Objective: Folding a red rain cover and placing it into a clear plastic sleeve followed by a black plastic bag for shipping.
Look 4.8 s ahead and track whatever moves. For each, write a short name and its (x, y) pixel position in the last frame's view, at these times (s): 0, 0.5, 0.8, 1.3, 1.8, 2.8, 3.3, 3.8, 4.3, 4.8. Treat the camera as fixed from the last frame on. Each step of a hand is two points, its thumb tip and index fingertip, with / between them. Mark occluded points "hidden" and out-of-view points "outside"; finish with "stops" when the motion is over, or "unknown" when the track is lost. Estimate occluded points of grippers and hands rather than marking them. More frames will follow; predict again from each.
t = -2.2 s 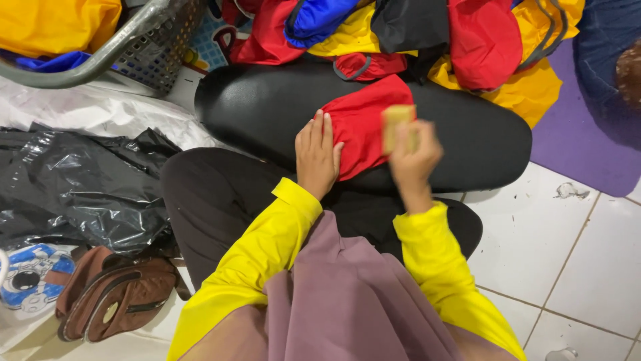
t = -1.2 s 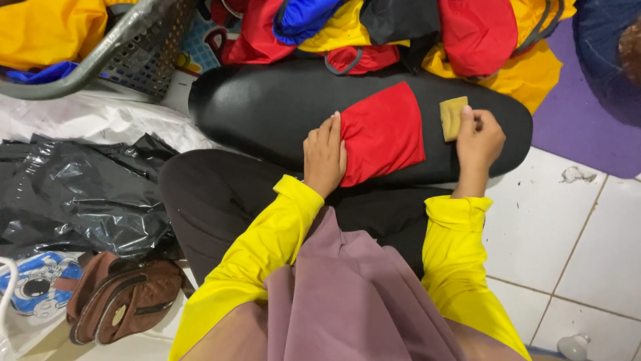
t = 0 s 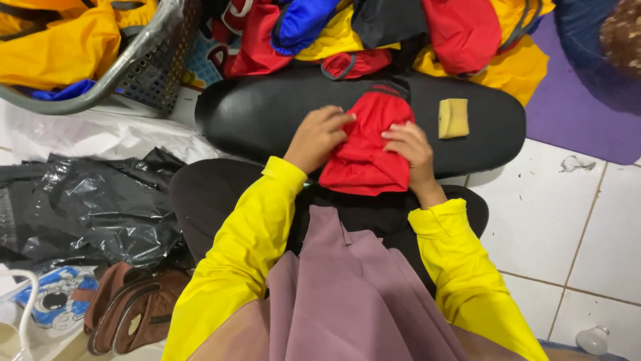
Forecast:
red rain cover: (369, 143) (381, 135) (376, 129) (383, 128) (387, 115) (381, 113) (386, 123) (379, 124) stops
yellow sponge: (454, 118) (454, 118) (454, 118) (454, 118) (371, 125) (384, 120) (477, 125) (413, 112) (426, 114) (423, 108)
left hand: (348, 137)/(348, 136) (345, 141)/(339, 148) (344, 123)/(349, 107) (379, 147)/(376, 108) (380, 146)/(367, 101) (367, 149)/(380, 121) (373, 130)/(378, 134) (372, 129)/(376, 133) (370, 127)/(374, 130) (368, 131)/(370, 132)
right hand: (379, 153)/(384, 149) (402, 143)/(396, 152) (407, 122)/(405, 148) (465, 117)/(468, 112) (388, 126)/(390, 123) (395, 125)/(402, 117) (479, 132)/(501, 126) (407, 113)/(412, 99) (432, 106)/(439, 98) (402, 132)/(396, 109)

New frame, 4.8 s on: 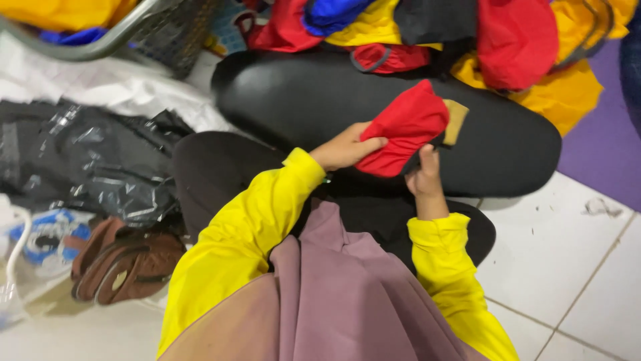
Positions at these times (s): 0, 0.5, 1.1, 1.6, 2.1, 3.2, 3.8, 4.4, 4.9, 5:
red rain cover: (406, 128) (388, 125) (387, 131) (388, 134) (385, 132) (388, 135) (424, 123) (485, 127) (519, 137) (500, 152)
clear plastic sleeve: hidden hidden hidden hidden hidden (80, 89) (341, 99) (338, 96) (361, 108) (360, 115)
left hand: (391, 138)/(392, 139) (212, 112)/(188, 88) (178, 165)/(164, 143) (192, 89)/(192, 95) (142, 96)/(105, 71) (33, 82)/(39, 82) (396, 135)/(388, 116) (388, 135)/(387, 119) (385, 100)/(386, 115) (388, 110)/(391, 123)
right hand: (426, 145)/(425, 118) (398, 131)/(406, 115) (390, 136)/(406, 119) (393, 141)/(409, 123) (394, 138)/(405, 122) (396, 142)/(407, 123) (441, 132)/(450, 116) (499, 140)/(492, 117) (501, 153)/(536, 137) (484, 165)/(532, 156)

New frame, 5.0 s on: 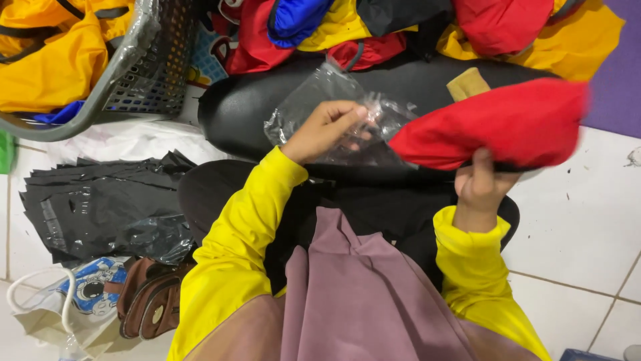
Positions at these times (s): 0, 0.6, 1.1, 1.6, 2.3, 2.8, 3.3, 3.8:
red rain cover: (496, 125) (415, 132) (384, 162) (375, 145) (368, 131) (357, 147) (367, 144) (343, 122)
clear plastic sleeve: (339, 118) (336, 124) (341, 131) (308, 125) (346, 99) (335, 121) (360, 113) (342, 123)
left hand: (365, 107)/(372, 119) (360, 146)/(383, 116) (346, 168)/(376, 137) (385, 162)/(400, 141) (365, 184)/(335, 174) (369, 192)/(361, 176) (366, 185)/(364, 179) (370, 200)/(372, 196)
right hand: (482, 142)/(532, 124) (407, 151)/(440, 106) (420, 173)/(408, 153) (374, 165)/(385, 165) (393, 130)/(384, 132) (366, 144)/(366, 154) (384, 163)/(371, 170) (363, 140)/(361, 144)

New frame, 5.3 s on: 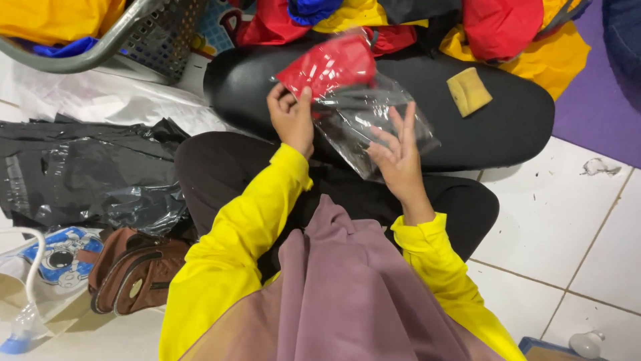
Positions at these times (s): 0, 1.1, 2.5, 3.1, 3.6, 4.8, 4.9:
red rain cover: (329, 66) (370, 99) (369, 113) (358, 107) (371, 109) (390, 108) (387, 100)
clear plastic sleeve: (356, 100) (379, 138) (369, 113) (368, 100) (376, 93) (388, 114) (387, 114)
left hand: (309, 91)/(285, 85) (353, 150)/(357, 145) (336, 116)/(337, 116) (381, 139)/(395, 127) (372, 127)/(369, 86) (360, 114)/(361, 93) (354, 115)/(364, 117)
right hand: (368, 152)/(414, 110) (423, 145)/(442, 119) (410, 121)/(402, 129) (402, 109)/(402, 119) (422, 114)/(428, 98) (403, 122)/(411, 116) (412, 119)/(409, 122)

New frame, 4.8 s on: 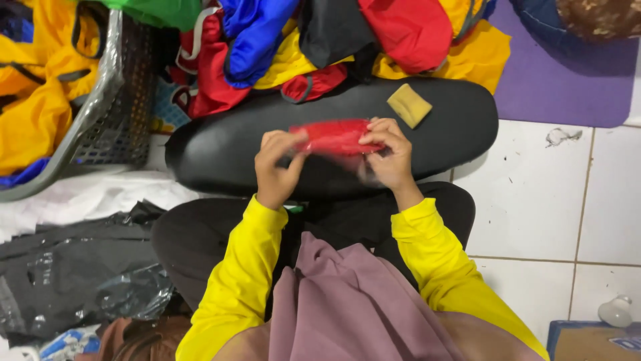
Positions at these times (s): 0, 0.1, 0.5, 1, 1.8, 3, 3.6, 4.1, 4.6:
red rain cover: (335, 137) (332, 131) (325, 142) (327, 138) (306, 137) (324, 150) (341, 149) (381, 123) (373, 124)
clear plastic sleeve: (335, 143) (335, 143) (325, 148) (327, 138) (306, 137) (324, 150) (341, 149) (381, 125) (373, 125)
black plastic mailer bag: hidden hidden hidden hidden hidden (87, 270) (87, 190) (263, 93) (280, 110)
left hand: (310, 150)/(302, 133) (305, 152)/(313, 152) (305, 172)/(304, 171) (301, 154)/(295, 161) (294, 145)/(284, 138) (163, 258)/(148, 248) (184, 186)/(177, 187) (307, 163)/(296, 130) (290, 164)/(295, 160)
right hand: (354, 146)/(358, 139) (360, 142)/(358, 145) (357, 159)/(358, 164) (358, 145)/(362, 156) (308, 141)/(299, 113) (323, 149)/(336, 115) (332, 144)/(353, 123) (374, 109)/(392, 102) (366, 109)/(381, 101)

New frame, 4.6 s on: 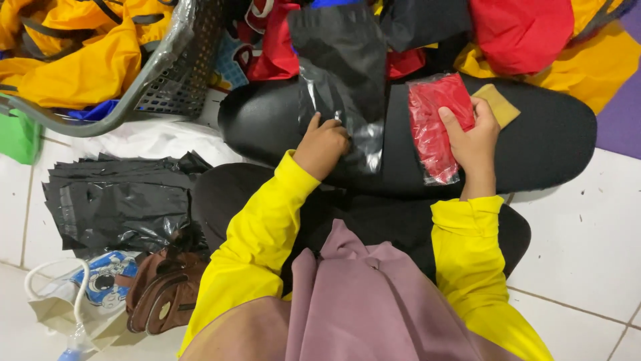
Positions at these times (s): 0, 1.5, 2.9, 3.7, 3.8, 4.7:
red rain cover: (441, 126) (425, 139) (388, 142) hidden hidden hidden
clear plastic sleeve: (441, 128) (425, 139) (388, 144) hidden hidden hidden
black plastic mailer bag: (340, 88) (314, 112) (319, 107) (317, 101) (322, 102) (321, 148)
left hand: (338, 148)/(344, 145) (354, 126)/(354, 123) (389, 138)/(390, 98) (359, 138)/(371, 119) (355, 163)/(369, 146) (323, 196)/(330, 196)
right hand: (438, 108)/(457, 103) (422, 124)/(446, 110) (409, 147)/(412, 143) (403, 112)/(416, 99) (389, 118)/(406, 101) (385, 189)/(378, 174)

